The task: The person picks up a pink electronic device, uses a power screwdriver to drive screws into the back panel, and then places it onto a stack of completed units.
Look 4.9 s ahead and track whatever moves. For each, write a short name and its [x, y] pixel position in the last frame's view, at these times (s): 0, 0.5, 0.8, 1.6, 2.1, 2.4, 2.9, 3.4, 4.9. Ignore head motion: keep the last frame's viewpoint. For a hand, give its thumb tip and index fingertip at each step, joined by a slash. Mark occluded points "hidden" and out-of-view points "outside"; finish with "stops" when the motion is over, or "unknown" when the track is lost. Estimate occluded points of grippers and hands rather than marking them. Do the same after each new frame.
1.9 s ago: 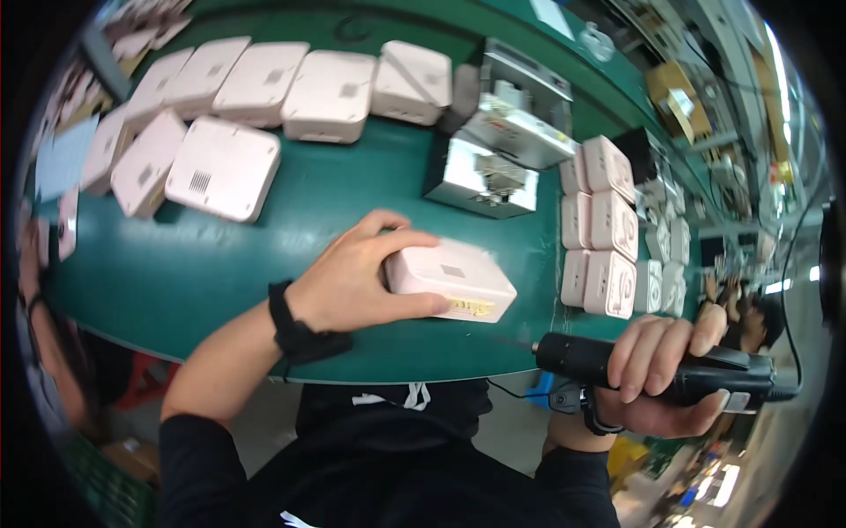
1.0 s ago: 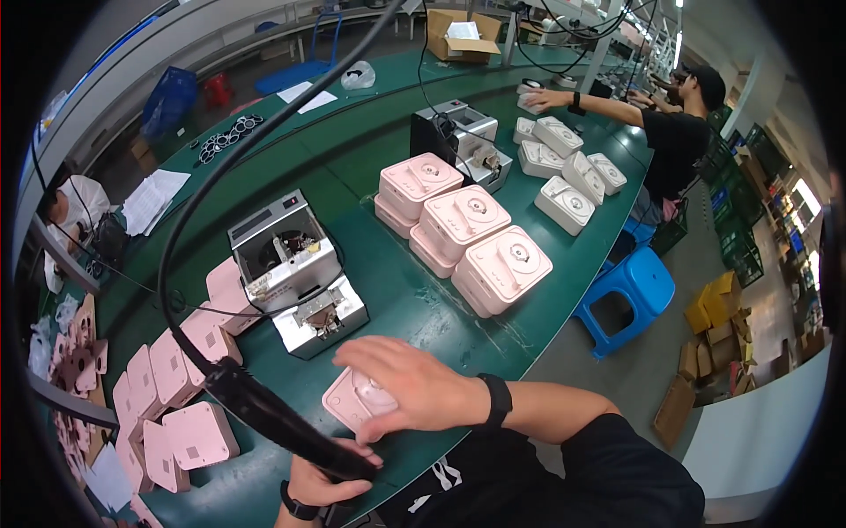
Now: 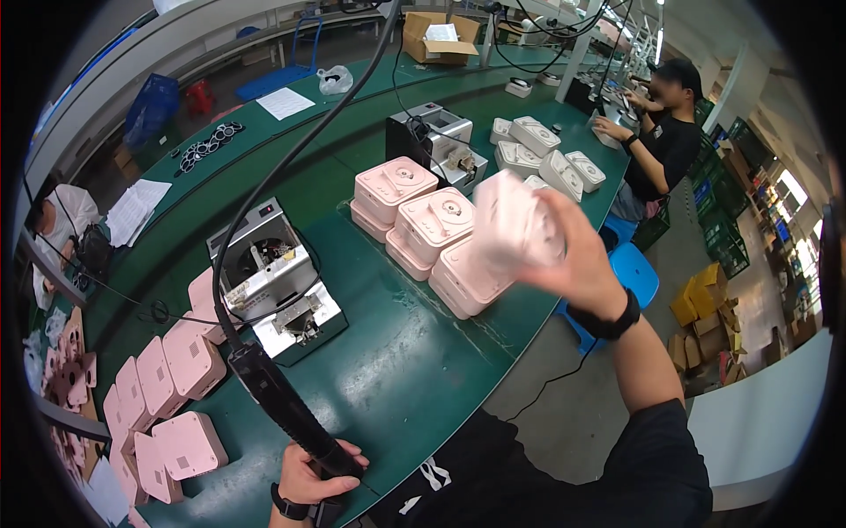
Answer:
black power screwdriver: [291, 412] [311, 413] [324, 414] [485, 316] [423, 327] [427, 241] [273, 235] [286, 272] [299, 280]
pink electronic device: [518, 224] [503, 217] [503, 217] [503, 217] [503, 217] hidden hidden hidden hidden
pink electronic device: [189, 445] [189, 445] [189, 445] [224, 447] [336, 420] [348, 399] [324, 401] [322, 399] [343, 380]
right hand: [520, 277]/[540, 203] [526, 209]/[544, 200] [463, 331]/[457, 293] [431, 351]/[437, 312] [389, 361]/[396, 325] [406, 218]/[397, 201] [230, 211]/[243, 218] [253, 254]/[263, 259] [270, 243]/[273, 249]

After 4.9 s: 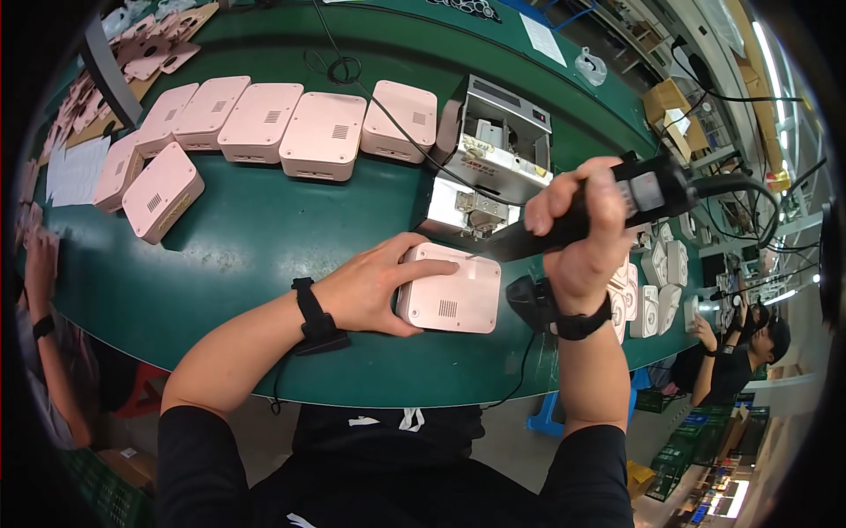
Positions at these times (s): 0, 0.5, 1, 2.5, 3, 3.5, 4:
black power screwdriver: [588, 215] [584, 225] [597, 200] [581, 207] [605, 209] [614, 264] [590, 312]
pink electronic device: [451, 289] [451, 289] hidden [440, 289] [433, 285] [425, 280] [425, 279]
right hand: [608, 173]/[587, 170] [600, 193]/[580, 183] [629, 158]/[601, 153] [616, 162]/[583, 156] [631, 166]/[600, 165] [662, 234]/[624, 217] [622, 308]/[602, 275]

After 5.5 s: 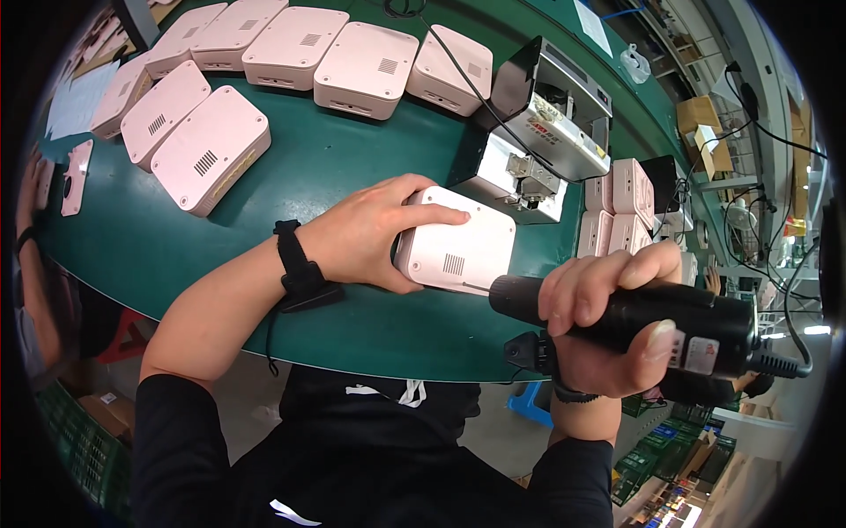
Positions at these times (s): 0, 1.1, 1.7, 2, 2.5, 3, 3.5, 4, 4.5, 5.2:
black power screwdriver: [624, 319] [669, 212] [580, 320] [573, 326] [730, 391] [614, 268] [393, 134] [409, 156] [420, 169] [426, 257]
pink electronic device: [456, 242] [460, 245] [454, 240] [456, 240] [502, 273] [612, 342] [442, 256] [504, 353] [656, 291] [664, 293]
left hand: [411, 274]/[465, 218] [417, 279]/[470, 222] [421, 277]/[471, 222] [424, 281]/[473, 223] [455, 243]/[436, 245] [420, 217]/[402, 230] [379, 271]/[371, 255] [382, 294]/[375, 276] [383, 309]/[378, 292] [403, 400]/[390, 385]
right hand: [666, 353]/[636, 270] [727, 186]/[684, 162] [658, 381]/[606, 260] [631, 385]/[593, 263] unknown

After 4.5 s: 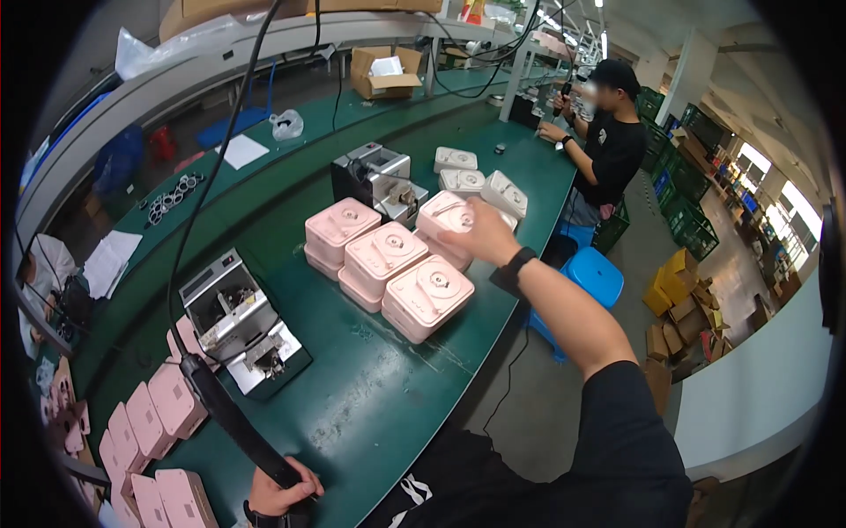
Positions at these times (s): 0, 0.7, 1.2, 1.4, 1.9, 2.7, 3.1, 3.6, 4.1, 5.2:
black power screwdriver: [235, 422] [282, 453] [423, 361] [428, 349] [400, 357] [239, 300] [230, 293] [267, 315] [243, 414] [226, 449]
pink electronic device: [451, 222] [430, 235] [430, 235] [430, 235] [430, 235] [430, 235] [430, 235] [430, 235] hidden hidden
pink electronic device: [184, 500] [184, 500] [184, 500] [185, 499] [312, 429] [303, 427] [305, 423] stops
left hand: [312, 490]/[304, 484] [373, 518]/[362, 517] [230, 470]/[186, 452] [218, 509]/[173, 493] [345, 466]/[313, 418] [316, 469]/[282, 423] [317, 466]/[283, 420] [317, 468]/[283, 420] [296, 456]/[271, 433] [248, 436]/[257, 428]
right hand: [445, 235]/[469, 205] [375, 454]/[338, 390] [432, 352]/[408, 325] [435, 347]/[414, 313] [377, 361]/[382, 331] [206, 283]/[214, 280] [201, 278]/[208, 278] [237, 287]/[244, 289] [226, 384]/[214, 370] [227, 485]/[202, 396]

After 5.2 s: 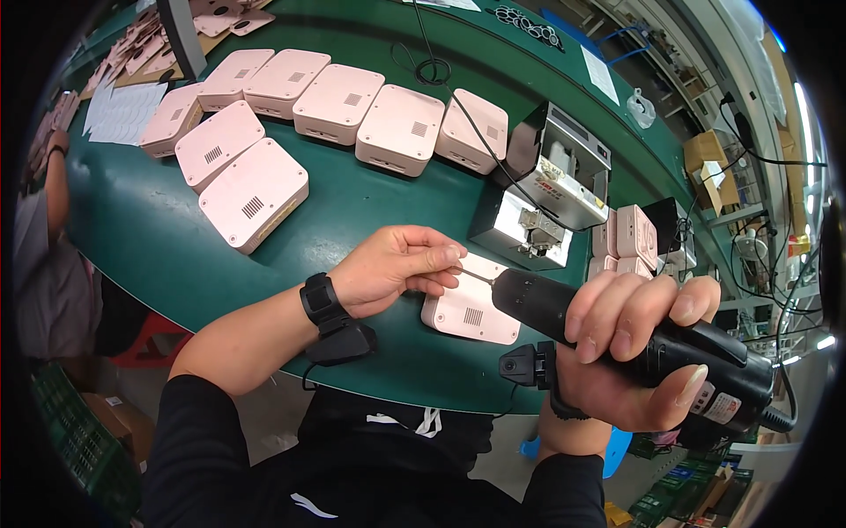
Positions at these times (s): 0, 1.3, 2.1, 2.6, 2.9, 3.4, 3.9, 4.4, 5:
black power screwdriver: [634, 338] [641, 279] [658, 217] [631, 243] [620, 245] [668, 237] [635, 247] [588, 241] [657, 221]
left hand: [449, 249]/[458, 253] [432, 333]/[478, 281] [434, 330]/[478, 281] [434, 332]/[482, 281] [434, 329]/[480, 280] [434, 329]/[479, 283] [437, 333]/[484, 280] [441, 333]/[477, 281] [429, 319]/[475, 269]
right hand: [699, 412]/[693, 299] [660, 257]/[647, 246] [682, 182]/[659, 175] [654, 212]/[630, 199] [642, 216]/[621, 209] [695, 206]/[674, 192] [680, 209]/[641, 185] [575, 213]/[564, 193] [691, 187]/[670, 178]

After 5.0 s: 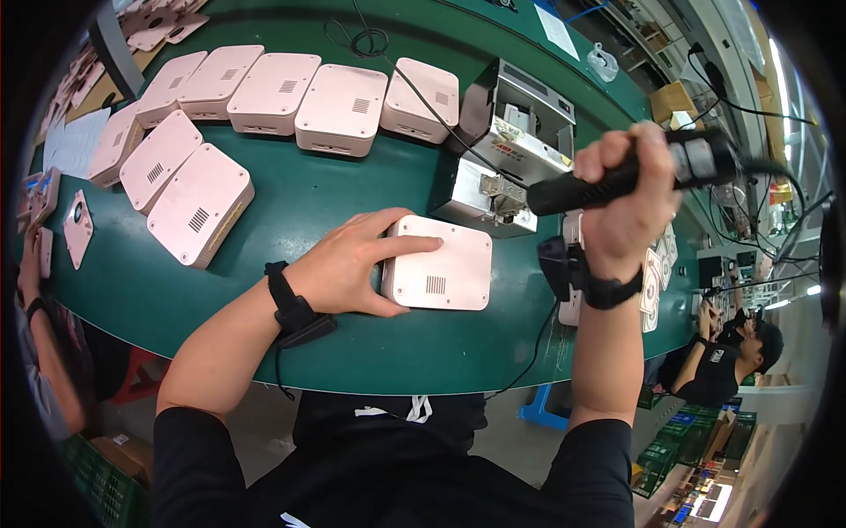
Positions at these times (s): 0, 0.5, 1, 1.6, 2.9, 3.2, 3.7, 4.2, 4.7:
black power screwdriver: [632, 174] [636, 284] [610, 299] [633, 174] [583, 311] [645, 235] [612, 258] [523, 317] [629, 298]
left hand: [397, 303]/[437, 245] [392, 300]/[435, 242] [392, 300]/[437, 241] [397, 303]/[439, 245] [401, 302]/[438, 243] [401, 309]/[442, 250] [402, 305]/[441, 248] [406, 302]/[444, 243] [412, 315]/[445, 255]
right hand: [667, 135]/[642, 127] [676, 265]/[650, 238] [629, 293]/[611, 266] [658, 134]/[627, 124] [609, 328]/[596, 273] [689, 208]/[670, 181] [686, 233]/[651, 192] [539, 345]/[542, 256] [744, 285]/[680, 221]

